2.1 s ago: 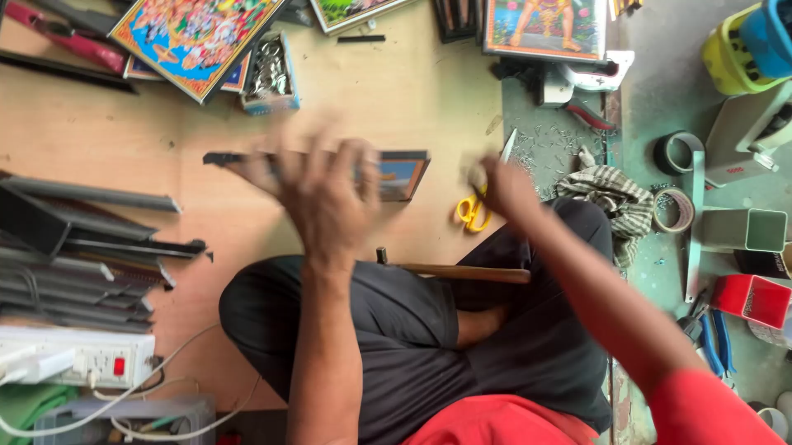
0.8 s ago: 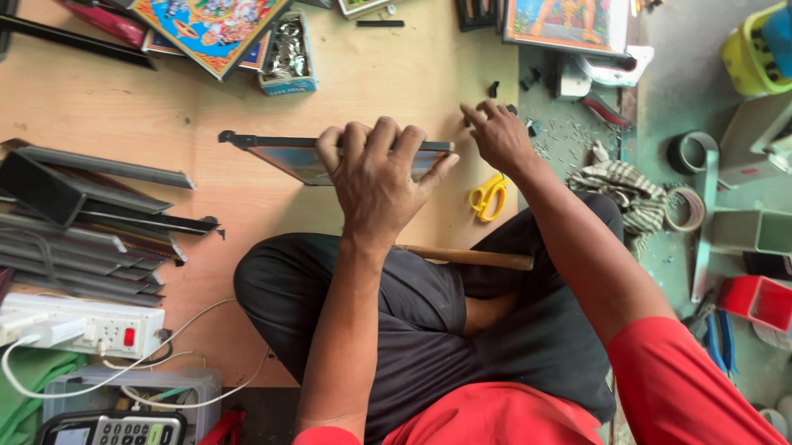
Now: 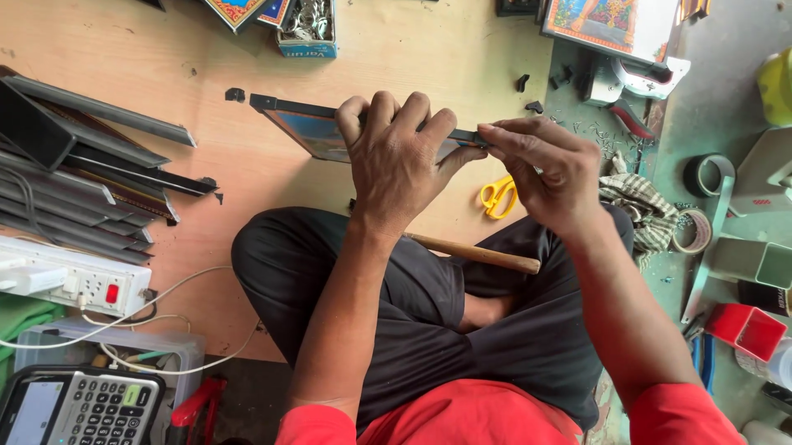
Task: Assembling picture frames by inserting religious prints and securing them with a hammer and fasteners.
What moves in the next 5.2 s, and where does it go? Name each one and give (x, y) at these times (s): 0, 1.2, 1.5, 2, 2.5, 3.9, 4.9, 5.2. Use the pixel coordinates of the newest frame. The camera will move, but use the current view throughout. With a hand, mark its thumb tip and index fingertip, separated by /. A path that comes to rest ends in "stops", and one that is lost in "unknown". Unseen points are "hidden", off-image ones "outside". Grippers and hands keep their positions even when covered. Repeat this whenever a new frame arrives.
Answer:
wooden-handled hammer: (452, 247) (452, 247) (452, 247) (452, 247) (452, 247) (607, 127) (546, 156) (556, 162)
left hand: (485, 154)/(445, 128) (490, 149)/(468, 130) (491, 148)/(467, 138) (493, 147)/(460, 133) (492, 151)/(461, 134) (477, 142)/(466, 139) (467, 139)/(462, 126) (470, 141)/(463, 128)
right hand: (495, 149)/(486, 127) (541, 162)/(552, 150) (542, 160)/(546, 155) (560, 133)/(560, 134) (485, 140)/(491, 133) (618, 201)/(617, 172) (623, 206)/(611, 170) (628, 213)/(608, 192)

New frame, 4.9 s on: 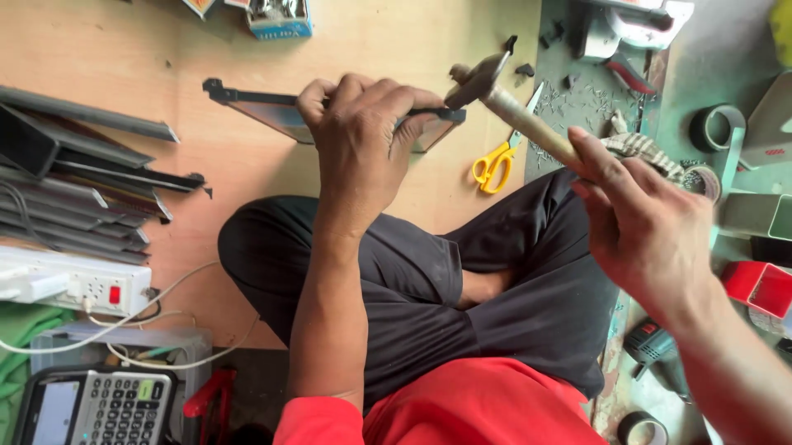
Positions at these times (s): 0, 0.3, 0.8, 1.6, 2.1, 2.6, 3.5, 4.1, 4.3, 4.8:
framed blue Hanuman print: (328, 117) (334, 121) (335, 117) (471, 118) (453, 100) (473, 93) (463, 91) (462, 96) (470, 92) (467, 88)
wooden-handled hammer: (532, 127) (542, 134) (477, 247) (461, 238) (461, 238) (461, 238) (461, 238) (469, 191) (456, 134) (460, 111)
left hand: (441, 116)/(435, 103) (445, 118)/(436, 105) (423, 109)/(408, 93) (368, 127)/(360, 111) (357, 107)/(347, 98) (344, 107)/(353, 85) (356, 108)/(354, 104) (362, 111)/(362, 111) (361, 109)/(361, 108) (359, 110)/(353, 99)
right hand: (613, 176)/(598, 138) (616, 184)/(594, 164) (510, 238)/(498, 218) (547, 120)/(547, 117) (599, 93)/(599, 88) (364, 101)/(367, 93) (377, 136)/(355, 112) (481, 218)/(474, 200) (489, 178)/(489, 122) (516, 152)/(505, 109)

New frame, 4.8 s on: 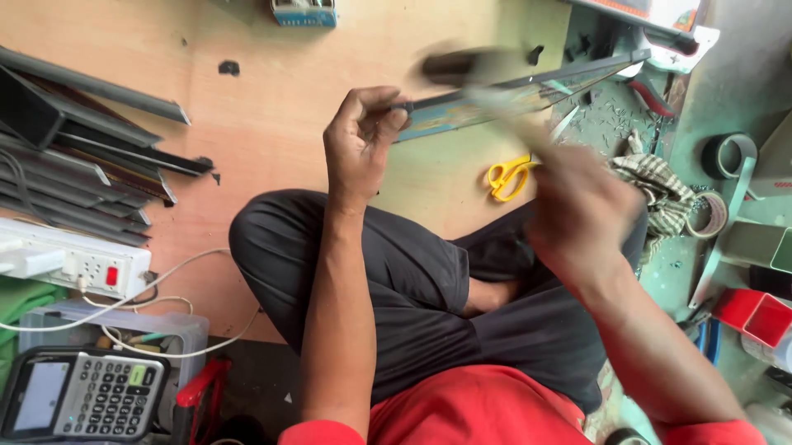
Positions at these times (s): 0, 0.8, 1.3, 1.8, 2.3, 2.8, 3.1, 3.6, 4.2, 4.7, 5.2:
framed blue Hanuman print: (514, 99) (531, 86) outside outside outside stops
framed multicolored print of deities: outside outside outside outside outside (345, 113) (335, 115) (332, 116) (338, 123) (337, 121) (332, 132)
wooden-handled hammer: (520, 124) (480, 228) stops
black plastic corner cap: (552, 80) (552, 80) (552, 80) (552, 80) (550, 86) (539, 122) (530, 120) (476, 133) (459, 133) (470, 134) (474, 144)
left hand: (403, 111)/(398, 99) (385, 79)/(382, 73) outside outside outside (405, 81)/(416, 76) (442, 140)/(417, 94) (459, 129)/(416, 117) (453, 135)/(423, 116) (472, 138)/(428, 119) (461, 140)/(442, 118)
right hand: (570, 170)/(576, 128) (504, 174)/(527, 154) (635, 54)/(630, 54) outside/(659, 11) (531, 96)/(534, 89) (513, 118)/(521, 112) (513, 117)/(514, 91) (467, 132)/(468, 115) (468, 141)/(457, 108) (550, 149)/(560, 124) (563, 129)/(568, 120)

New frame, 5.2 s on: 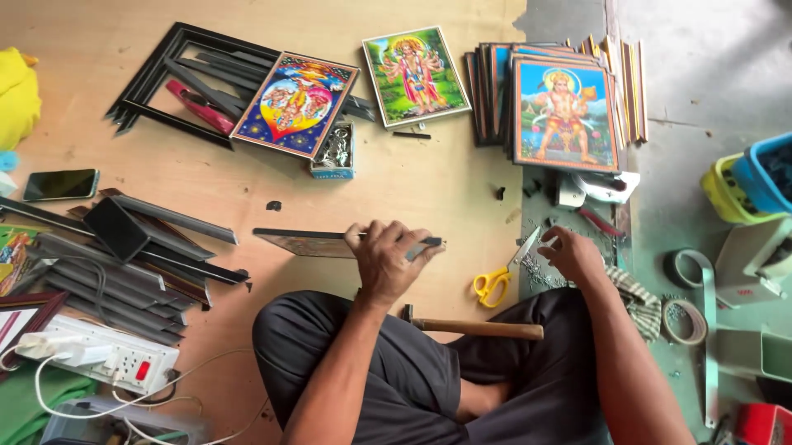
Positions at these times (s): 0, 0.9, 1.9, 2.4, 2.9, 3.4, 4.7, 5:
framed multicolored print of deities: (346, 244) (345, 248) (344, 248) (343, 243) (346, 241) (350, 241) (415, 230) (416, 230)
wooden-handled hammer: (471, 326) (471, 326) (471, 326) (506, 318) (514, 265) (541, 249) (452, 351) (452, 351)
left hand: (442, 250)/(426, 235) (445, 249)/(425, 237) (435, 245)/(428, 241) (437, 241)/(430, 241) (439, 240)/(432, 238) (433, 245)/(431, 235) (351, 225)/(354, 217) (355, 225)/(352, 212)
right hand: (539, 249)/(543, 243) (484, 239)/(485, 241) (443, 251)/(436, 236) (499, 321)/(493, 309) (531, 289)/(529, 259) (551, 269)/(551, 237) (518, 269)/(525, 265) (535, 260)/(537, 259)

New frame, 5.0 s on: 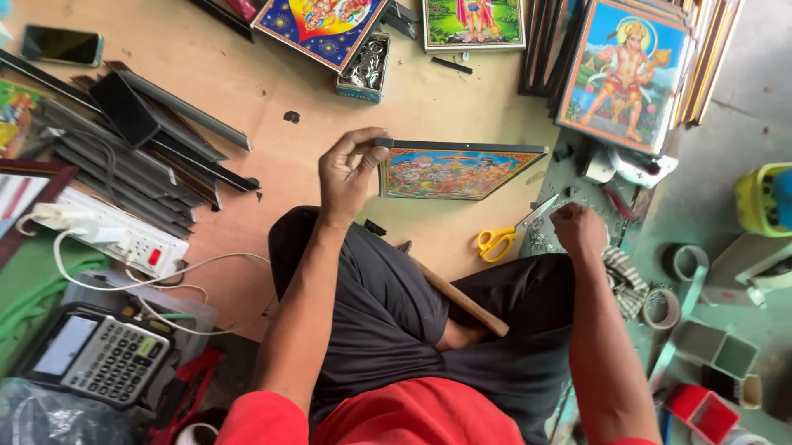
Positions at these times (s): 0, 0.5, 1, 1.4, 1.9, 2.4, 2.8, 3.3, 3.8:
wooden-handled hammer: (453, 292) (453, 292) (453, 292) (453, 292) (453, 292) (455, 270) (471, 222) (497, 196) (525, 184)
left hand: (388, 151)/(387, 135) (387, 155)/(401, 143) (381, 155)/(378, 131) (382, 156)/(386, 147) (397, 164)/(394, 160) (389, 164)/(386, 161) (389, 165)/(386, 165) (391, 168)/(389, 167) (390, 166)/(393, 155)
right hand: (555, 216)/(557, 215) (579, 207)/(577, 207) (410, 149)/(412, 139) (393, 154)/(394, 146) (401, 170)/(387, 155) (466, 288)/(460, 268) (500, 260)/(491, 216) (517, 232)/(518, 216) (512, 229)/(501, 215)

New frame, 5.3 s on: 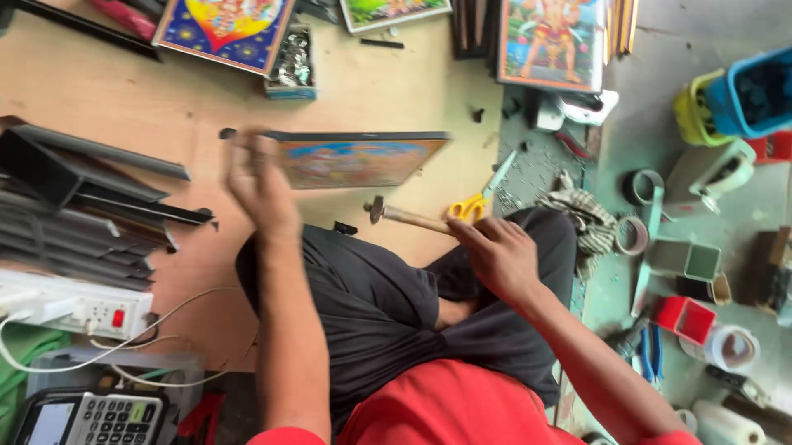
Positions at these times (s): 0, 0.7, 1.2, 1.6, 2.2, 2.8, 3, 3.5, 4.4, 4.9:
framed multicolored print of deities: (346, 158) (319, 159) (317, 158) (314, 157) (310, 153) (317, 152) (314, 152) (312, 162) (337, 163) (341, 160)
black plastic corner cap: (478, 115) (473, 120) (470, 123) (452, 137) (441, 123) (416, 141) (401, 141) (402, 150) (429, 157) (434, 155)
left hand: (263, 138)/(265, 133) (423, 168)/(380, 145) (418, 159)/(378, 150) (417, 158)/(377, 149) (419, 154)/(380, 142) (423, 152)/(381, 143) (416, 157)/(385, 137) (419, 152)/(395, 136) (440, 162)/(421, 149) (448, 159)/(421, 152)
right hand: (471, 241)/(450, 216) (458, 129)/(462, 128) (455, 138)/(470, 116) (452, 142)/(464, 131) (435, 114)/(442, 118) (423, 152)/(419, 122) (419, 150)/(403, 130) (501, 173)/(506, 160) (520, 177)/(520, 173) (526, 173)/(522, 169)

